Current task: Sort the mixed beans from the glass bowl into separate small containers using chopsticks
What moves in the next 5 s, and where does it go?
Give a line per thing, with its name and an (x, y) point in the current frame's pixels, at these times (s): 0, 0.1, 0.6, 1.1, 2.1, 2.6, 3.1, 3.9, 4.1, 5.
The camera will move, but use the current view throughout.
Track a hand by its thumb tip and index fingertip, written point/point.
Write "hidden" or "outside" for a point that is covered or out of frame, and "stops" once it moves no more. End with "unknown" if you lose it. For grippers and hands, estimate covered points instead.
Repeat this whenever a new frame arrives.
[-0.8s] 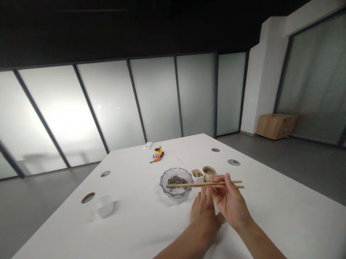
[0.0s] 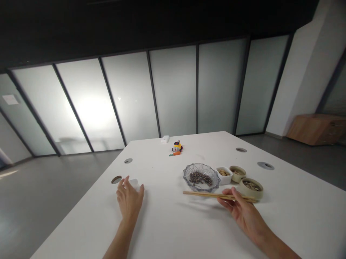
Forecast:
wooden chopsticks: (218, 196) (218, 198) (214, 204) (225, 173) (214, 180) (214, 180) (215, 181) (210, 187) (217, 182) (215, 182)
small white square plastic container: (133, 185) (132, 185) (166, 187) (173, 184) (175, 187) stops
left hand: (139, 184)/(128, 176) (138, 185)/(127, 177) (169, 192)/(163, 179) (179, 191)/(169, 177) (179, 193)/(172, 179) (178, 193)/(172, 179) (179, 193)/(172, 179) (180, 196)/(173, 179) stops
right hand: (231, 188)/(228, 192) (230, 189)/(227, 193) (225, 188)/(224, 192) (221, 167)/(220, 172) (215, 179)/(212, 181) (214, 179)/(212, 183) (214, 179)/(212, 183) (213, 183)/(209, 188) (218, 178)/(214, 181) (214, 180)/(211, 182)

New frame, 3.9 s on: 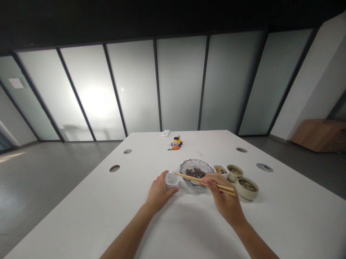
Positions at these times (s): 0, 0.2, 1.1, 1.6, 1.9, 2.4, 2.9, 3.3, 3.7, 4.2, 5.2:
wooden chopsticks: (204, 182) (212, 178) (210, 178) (208, 178) (208, 178) (211, 179) (207, 180) (209, 178) (203, 186) (209, 181) (204, 182)
right hand: (208, 179)/(203, 183) (213, 174)/(209, 177) (209, 176)/(206, 178) (207, 177)/(204, 179) (208, 176)/(206, 178) (209, 176)/(207, 178) (206, 177)/(205, 180) (210, 176)/(206, 178) (204, 183)/(200, 187) (206, 179)/(205, 182) (203, 180)/(201, 184)

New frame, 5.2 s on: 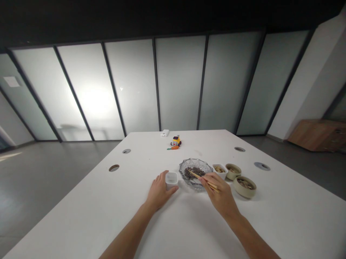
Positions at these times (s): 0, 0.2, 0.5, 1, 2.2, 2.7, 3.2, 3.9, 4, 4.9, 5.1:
right hand: (202, 179)/(200, 182) (202, 178)/(201, 182) (204, 177)/(202, 178) (203, 178)/(201, 180) (202, 179)/(200, 182) (202, 179)/(200, 180) (203, 178)/(201, 181) (206, 178)/(201, 181) (209, 175)/(205, 177) (203, 178)/(201, 180) (203, 178)/(201, 177)

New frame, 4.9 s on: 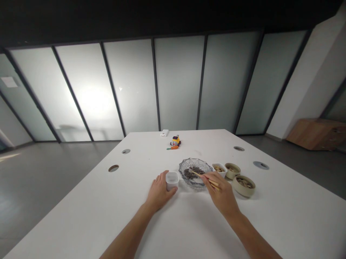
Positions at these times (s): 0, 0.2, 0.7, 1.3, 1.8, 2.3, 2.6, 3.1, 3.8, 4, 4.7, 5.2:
wooden chopsticks: (205, 178) (206, 178) (204, 178) (207, 178) (199, 188) (207, 177) (207, 177) (209, 177) (213, 176) stops
right hand: (203, 177)/(201, 179) (203, 178)/(200, 177) (202, 178)/(200, 181) (205, 176)/(203, 179) (200, 186)/(195, 189) (206, 176)/(204, 175) (205, 176)/(203, 176) (207, 175)/(205, 176) (211, 172)/(209, 174) (209, 172)/(208, 175) (212, 171)/(210, 174) (209, 172)/(208, 174)

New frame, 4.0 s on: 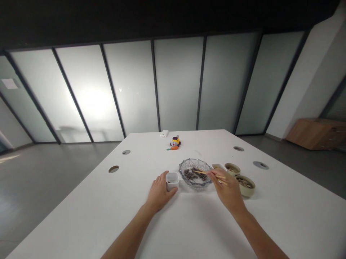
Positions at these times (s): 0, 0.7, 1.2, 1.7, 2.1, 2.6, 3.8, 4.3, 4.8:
wooden chopsticks: (210, 175) (212, 174) (212, 175) (211, 175) (213, 174) (213, 174) (208, 177) (207, 181) (207, 177)
right hand: (209, 172)/(208, 175) (212, 171)/(211, 174) (209, 173)/(208, 174) (210, 173)/(208, 174) (212, 171)/(210, 174) (211, 173)/(209, 174) (207, 175)/(206, 177) stops

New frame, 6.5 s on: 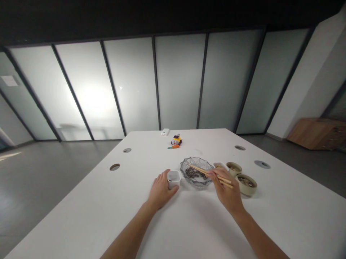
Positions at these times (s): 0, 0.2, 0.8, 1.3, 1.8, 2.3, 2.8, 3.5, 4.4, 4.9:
right hand: (211, 172)/(208, 175) (213, 171)/(209, 177) (208, 174)/(207, 177) (209, 174)/(207, 176) (216, 167)/(213, 169) (215, 167)/(213, 171) (211, 170)/(210, 174) (208, 173)/(206, 177) (213, 171)/(210, 174) (208, 174)/(207, 177)

